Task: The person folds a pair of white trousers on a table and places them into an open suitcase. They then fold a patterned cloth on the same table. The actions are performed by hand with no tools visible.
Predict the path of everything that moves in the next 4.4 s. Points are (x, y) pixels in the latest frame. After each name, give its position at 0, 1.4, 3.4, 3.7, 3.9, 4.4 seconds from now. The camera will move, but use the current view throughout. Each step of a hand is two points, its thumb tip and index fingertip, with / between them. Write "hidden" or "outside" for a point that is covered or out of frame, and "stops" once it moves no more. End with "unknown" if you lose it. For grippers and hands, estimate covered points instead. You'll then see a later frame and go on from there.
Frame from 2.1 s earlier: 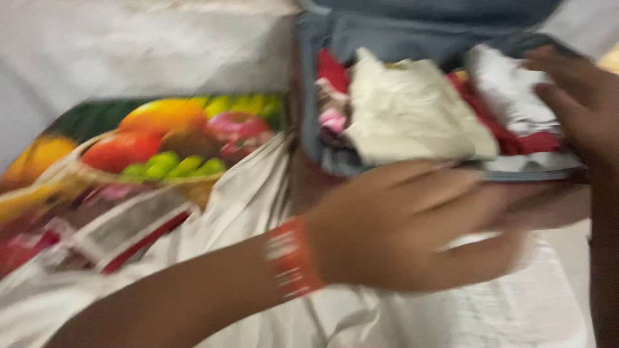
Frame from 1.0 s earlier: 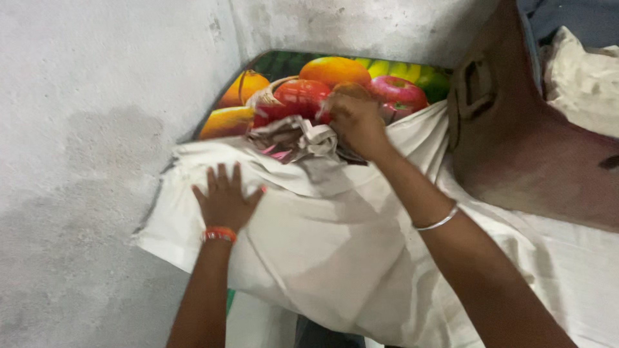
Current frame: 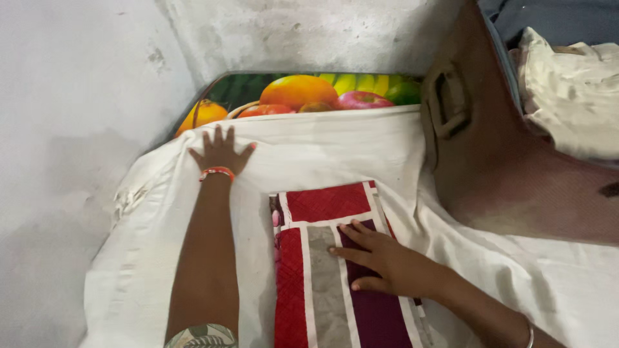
red, purple and brown patterned cloth: (339, 266) (327, 284) (282, 221) (222, 138) (299, 222) (314, 255)
large white fringed cloth: (387, 232) (499, 287) stops
left hand: (255, 145)/(230, 126) outside/(274, 311) outside outside/(35, 135) (181, 307)/(193, 280) outside/(212, 301)
right hand: (352, 289)/(332, 249) (353, 308)/(348, 301) (482, 106)/(470, 105) (487, 174)/(483, 166) (472, 193)/(476, 186) (456, 257)/(449, 248)

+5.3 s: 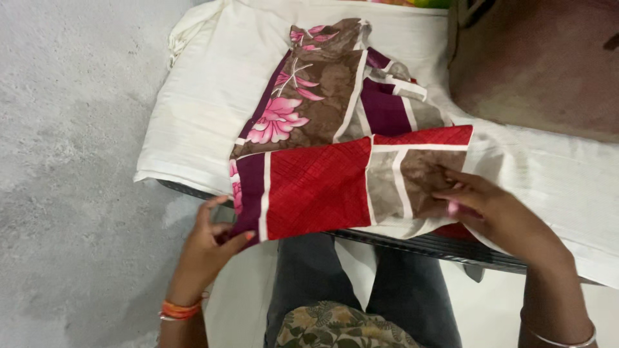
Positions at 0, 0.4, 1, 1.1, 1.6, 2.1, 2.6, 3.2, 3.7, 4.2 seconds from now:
red, purple and brown patterned cloth: (339, 145) (353, 162) (359, 165) (361, 170) (341, 137) (340, 145) (337, 133) (328, 143) (330, 147) (335, 146)
left hand: (249, 235)/(225, 200) (227, 201)/(211, 169) (300, 55)/(279, 42) (303, 63)/(279, 49) outside (304, 72)/(289, 45) (260, 166)/(233, 129) (224, 216)/(193, 209) (225, 250)/(218, 232) (219, 223)/(198, 206)
right hand: (447, 217)/(441, 189) (492, 210)/(494, 194) (391, 63)/(396, 42) (392, 69)/(391, 53) outside (374, 90)/(376, 63) (426, 186)/(417, 145) (423, 260)/(426, 213) (438, 245)/(439, 215) (496, 269)/(480, 233)

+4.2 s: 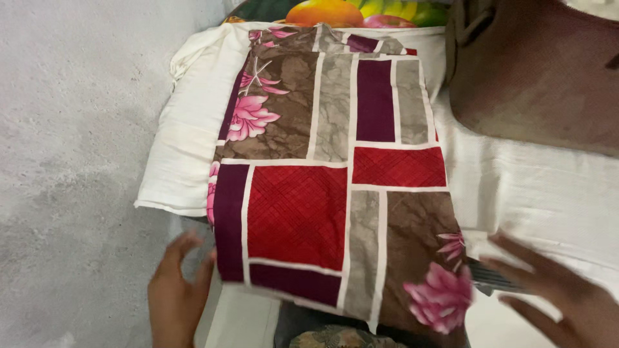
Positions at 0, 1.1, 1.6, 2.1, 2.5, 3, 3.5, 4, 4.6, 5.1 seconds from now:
left hand: (217, 251)/(197, 233) (324, 176)/(306, 139) (324, 118)/(317, 94) (311, 120)/(294, 95) (313, 121)/(296, 97) (314, 119)/(294, 96) (316, 116)/(295, 93) (317, 114)/(289, 94) (319, 114)/(293, 90) (313, 116)/(291, 91)
right hand: (504, 296)/(485, 257) (352, 217)/(351, 169) (346, 145)/(349, 108) (376, 109)/(394, 85) (385, 82)/(402, 62) (348, 72)/(356, 50) (307, 69)/(311, 49) (257, 86)/(247, 67) (344, 116)/(345, 84) (375, 137)/(376, 105)

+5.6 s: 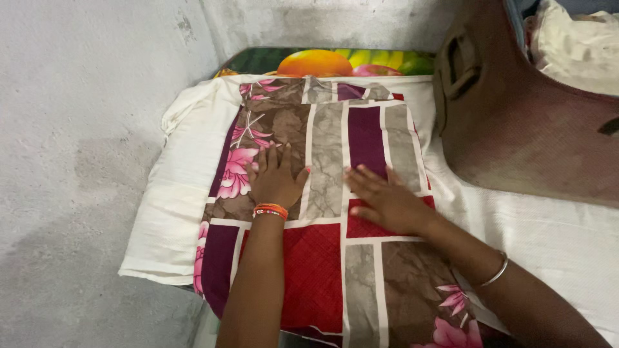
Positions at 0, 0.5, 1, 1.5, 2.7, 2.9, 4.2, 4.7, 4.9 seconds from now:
red, purple and brown patterned cloth: (327, 213) (327, 213) (327, 213) (327, 213) (327, 213) (327, 213) (341, 265) (338, 192) (331, 171)
left hand: (308, 169)/(286, 143) (328, 187)/(311, 160) (292, 238)/(272, 201) (320, 274)/(295, 234) (249, 318)/(212, 298) (239, 319)/(230, 303) outside (202, 161)/(195, 141) (252, 113)/(228, 85)
right hand: (352, 211)/(346, 174) (354, 219)/(358, 173) (413, 251)/(421, 209) (386, 293)/(394, 246) outside/(460, 320) outside (607, 327)/(591, 321) (480, 144)/(470, 140) (442, 107)/(435, 106)

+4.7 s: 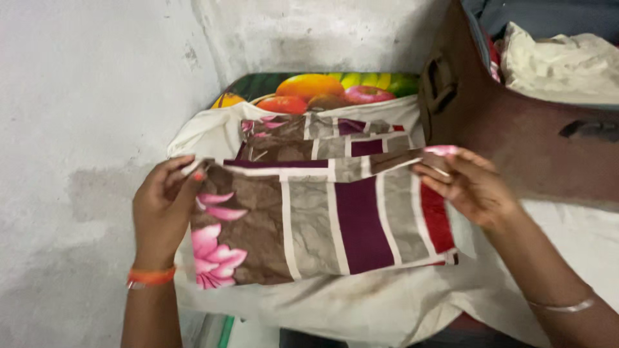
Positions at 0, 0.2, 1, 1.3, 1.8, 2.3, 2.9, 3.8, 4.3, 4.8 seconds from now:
red, purple and brown patterned cloth: (324, 203) (320, 187) (323, 183) (321, 178) (346, 231) stops
large white fringed cloth: (406, 290) (406, 290) (406, 290) (406, 290) (482, 238) (487, 240) stops
left hand: (198, 178)/(192, 161) (244, 135)/(222, 111) (272, 163)/(258, 136) (248, 238)/(250, 210) (255, 328)/(262, 290) (331, 263)/(314, 223) (349, 231)/(347, 198) (335, 199)/(326, 178) (311, 192)/(292, 170) (307, 176)/(288, 155)
right hand: (448, 155)/(439, 152) (417, 124)/(412, 124) (371, 160)/(374, 143) (401, 220)/(394, 207) (470, 306)/(454, 275) (364, 274)/(363, 232) (321, 261)/(322, 217) (335, 224)/(333, 192) (376, 187)/(386, 163) (374, 189)/(386, 162)

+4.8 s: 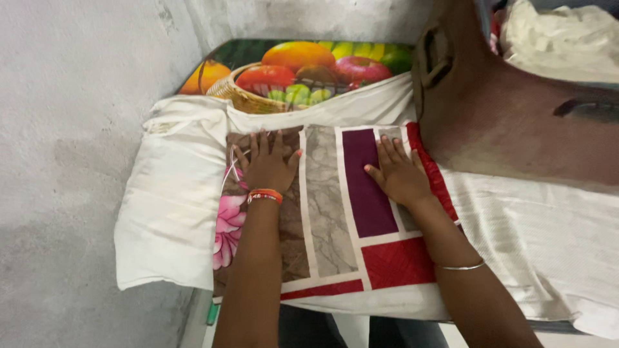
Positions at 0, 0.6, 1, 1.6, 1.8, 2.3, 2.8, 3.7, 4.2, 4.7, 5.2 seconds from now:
left hand: (299, 154)/(279, 132) (291, 154)/(286, 134) (286, 153)/(287, 135) (281, 147)/(283, 139) (282, 153)/(284, 143) (285, 156)/(283, 137) (278, 139)/(277, 134) (295, 155)/(281, 136) (290, 154)/(274, 133) (309, 166)/(299, 144) (304, 155)/(284, 131)
right hand: (367, 168)/(380, 141) (342, 159)/(334, 141) (344, 159)/(333, 146) (357, 146)/(356, 139) (357, 144)/(358, 137) (360, 149)/(366, 144) (363, 138)/(372, 136) (359, 150)/(361, 131) (358, 148)/(373, 124) (333, 162)/(339, 139) (353, 148)/(367, 126)

